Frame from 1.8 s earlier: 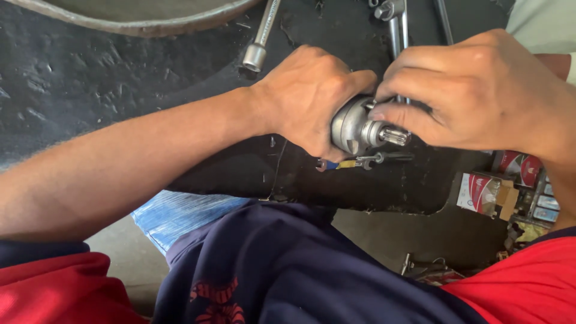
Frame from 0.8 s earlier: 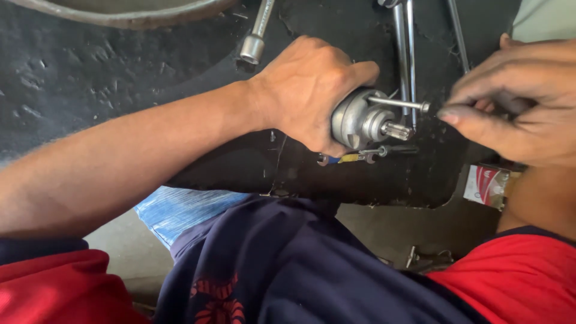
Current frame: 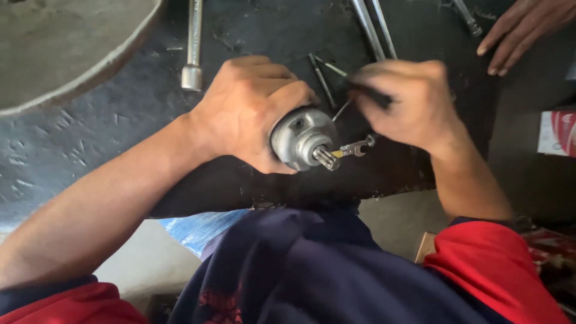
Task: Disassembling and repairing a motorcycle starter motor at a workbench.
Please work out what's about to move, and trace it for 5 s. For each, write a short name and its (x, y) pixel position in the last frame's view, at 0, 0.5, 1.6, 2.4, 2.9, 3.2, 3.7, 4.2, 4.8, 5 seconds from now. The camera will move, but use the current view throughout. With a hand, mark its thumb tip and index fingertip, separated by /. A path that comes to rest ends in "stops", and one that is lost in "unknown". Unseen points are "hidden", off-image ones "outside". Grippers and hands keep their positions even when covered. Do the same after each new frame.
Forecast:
cylindrical steel motor housing: (275, 135) (273, 132) (278, 114) (298, 109) (297, 116) (298, 123) (300, 126) (294, 125) stops
silver front end cap: (304, 140) (304, 139) (304, 117) (558, 107) (377, 58) (359, 67) (347, 72) (332, 66) stops
long through bolt: (337, 70) (359, 102) hidden (355, 112) stops
tabbed metal washer: hidden hidden hidden (314, 109) (312, 117) (311, 126) (313, 131) (312, 128) (315, 127) (312, 131)
copper-wound armature with splined shaft: (326, 158) (322, 160) (345, 107) (312, 110) (310, 118) (311, 126) stops
left hand: (302, 158)/(308, 105) (310, 154)/(311, 104) (303, 146)/(297, 84) (300, 141)/(309, 82) (307, 146)/(306, 86) (303, 154)/(313, 96) (302, 160)/(317, 97) (302, 157)/(302, 92) (290, 153)/(290, 103) (290, 154)/(294, 100)
right hand: (356, 89)/(358, 80) (376, 67)/(374, 62) (301, 155)/(300, 75) (388, 116)/(421, 25) (364, 91)/(386, 20) (347, 103)/(358, 38) (351, 100)/(361, 42) (324, 149)/(333, 72) (306, 169)/(310, 99) (310, 156)/(310, 104)

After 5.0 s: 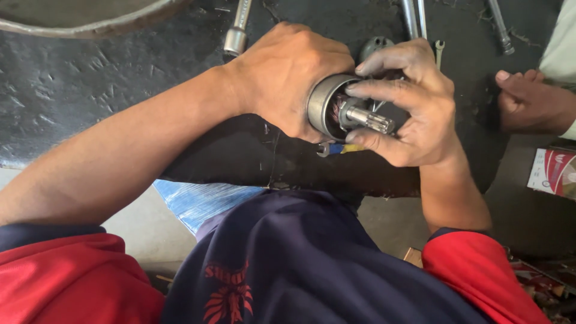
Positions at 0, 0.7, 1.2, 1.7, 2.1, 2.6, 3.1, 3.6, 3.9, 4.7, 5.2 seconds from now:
cylindrical steel motor housing: (331, 105) (335, 110) (334, 114) (336, 116) (335, 118) (333, 118) (336, 117) (335, 116) (335, 119) (336, 118) (339, 102)
silver front end cap: (375, 50) (375, 50) (375, 50) (403, 60) (368, 53) (397, 47) (403, 50) (403, 50) (403, 50) (402, 54) (399, 50)
tabbed metal washer: (352, 112) (416, 41) (354, 41) (354, 41) (354, 41) (354, 41) (356, 41) (408, 23) (410, 50) (399, 54) (398, 52)
copper-wound armature with splined shaft: (348, 112) (342, 116) (341, 121) (341, 123) (340, 124) (338, 123) (339, 123) (340, 123) (338, 126) (339, 125) (349, 107)
left hand: (320, 135)/(338, 81) (321, 137)/(338, 87) (329, 133)/(340, 91) (331, 134)/(342, 93) (330, 137)/(345, 93) (329, 137)/(343, 94) (334, 137)/(349, 92) (331, 136)/(344, 92) (330, 138)/(348, 92) (331, 134)/(347, 93) (322, 133)/(333, 85)
right hand: (345, 137)/(356, 85) (416, 62)/(443, 29) (382, 74)/(398, 24) (396, 66)/(400, 40) (400, 45)/(398, 34) (412, 46)/(415, 30) (376, 48)/(375, 19) (413, 42)/(419, 33) (407, 69)/(419, 37) (401, 71)/(404, 42) (399, 105)/(409, 73)

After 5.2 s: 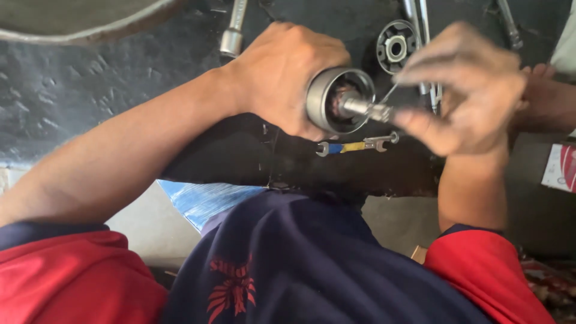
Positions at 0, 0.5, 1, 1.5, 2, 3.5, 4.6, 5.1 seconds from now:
cylindrical steel motor housing: (336, 99) (336, 96) (340, 92) (339, 93) (342, 99) (335, 120) stops
copper-wound armature with splined shaft: (347, 103) (351, 101) (363, 97) outside (514, 53) (424, 57) (432, 68) (431, 74)
left hand: (319, 130)/(330, 82) (321, 125)/(332, 79) (319, 124)/(328, 79) (319, 124)/(335, 76) (329, 132)/(355, 70) (374, 95)/(371, 69) (351, 101)/(361, 69) (356, 94)/(354, 72)
right hand: (396, 101)/(406, 68) (351, 113)/(356, 93) (399, 102)/(404, 101) outside outside (478, 39)/(462, 40) (459, 95)/(477, 42) (441, 108)/(484, 39)

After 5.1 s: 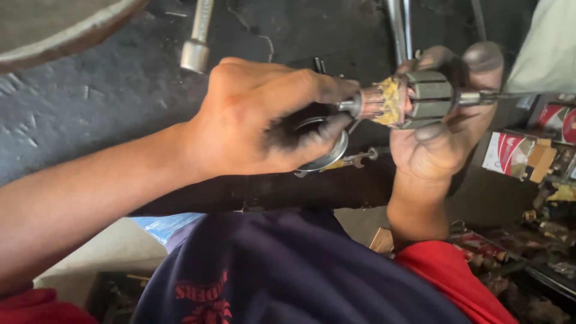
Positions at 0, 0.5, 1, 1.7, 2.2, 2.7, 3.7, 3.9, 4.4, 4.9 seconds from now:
copper-wound armature with splined shaft: (423, 98) (494, 112) (517, 124) (555, 137) (478, 129) (481, 137) (562, 137) (539, 130) (482, 76) (431, 64)
left hand: (340, 123)/(339, 100) (343, 116)/(333, 94) (351, 122)/(345, 95) (344, 115)/(333, 86) (329, 116)/(327, 88) (331, 115)/(337, 89) (346, 82)/(342, 68) (346, 77)/(346, 56) (342, 67)/(335, 20) (347, 142)/(334, 89)
right hand: (429, 131)/(477, 52) (410, 148)/(475, 79) (406, 165)/(452, 108) (409, 144)/(449, 92) (429, 127)/(468, 67) (425, 129)/(470, 68) (413, 104)/(440, 38) (397, 96)/(421, 37) (417, 61)/(432, 6) (360, 63)/(389, 20)

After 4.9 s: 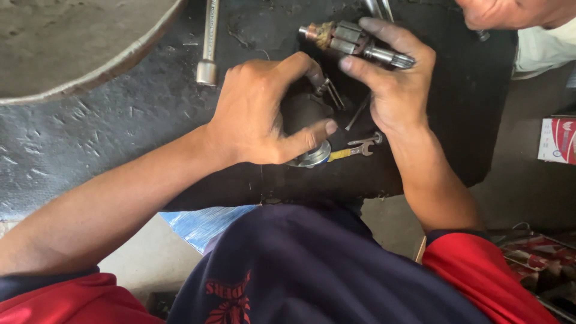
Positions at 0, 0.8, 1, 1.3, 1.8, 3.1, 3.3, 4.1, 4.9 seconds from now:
cylindrical steel motor housing: (306, 137) (306, 137) (306, 137) (306, 137) (300, 135) (350, 74) (357, 102) (341, 113) (395, 100)
copper-wound armature with splined shaft: (347, 40) (346, 43) (336, 48) stops
rear end cap with brushes: hidden hidden hidden hidden hidden (307, 91) (311, 107) (306, 124) (291, 117)
left hand: (326, 127)/(309, 85) (325, 115)/(302, 54) (326, 116)/(305, 64) (323, 115)/(299, 71) (306, 72)/(290, 54) (307, 131)/(306, 42) (310, 138)/(307, 69) (312, 145)/(297, 97) (311, 139)/(304, 77)
right hand: (343, 65)/(361, 26) (344, 69)/(370, 16) (351, 74)/(379, 7) (376, 107)/(392, 54) (299, 156)/(314, 100) (349, 111)/(368, 31) (369, 117)/(347, 60) (348, 105)/(338, 75) (435, 85)/(402, 61)

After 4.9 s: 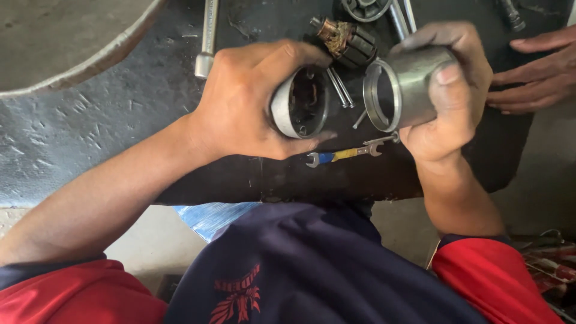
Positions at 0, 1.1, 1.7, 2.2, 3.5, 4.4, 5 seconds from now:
cylindrical steel motor housing: (409, 88) hidden hidden hidden (313, 89) stops
rear end cap with brushes: (300, 103) (305, 104) (320, 109) (321, 104) (294, 44) (250, 166) (250, 162)
small wrench with blue and yellow tape: (345, 154) (345, 154) (345, 154) (345, 154) (345, 154) (337, 145) (297, 152)
left hand: (319, 126)/(314, 60) (311, 183)/(323, 58) (317, 171)/(328, 68) (324, 154)/(325, 64) (311, 96)/(308, 27) (284, 173)/(250, 129) (271, 152)/(238, 132)
right hand: (453, 71)/(419, 47) (360, 133)/(372, 73) (362, 108)/(375, 77) (362, 110)/(377, 79) (418, 85)/(420, 73) (343, 153)/(349, 144) (301, 156)/(309, 151)

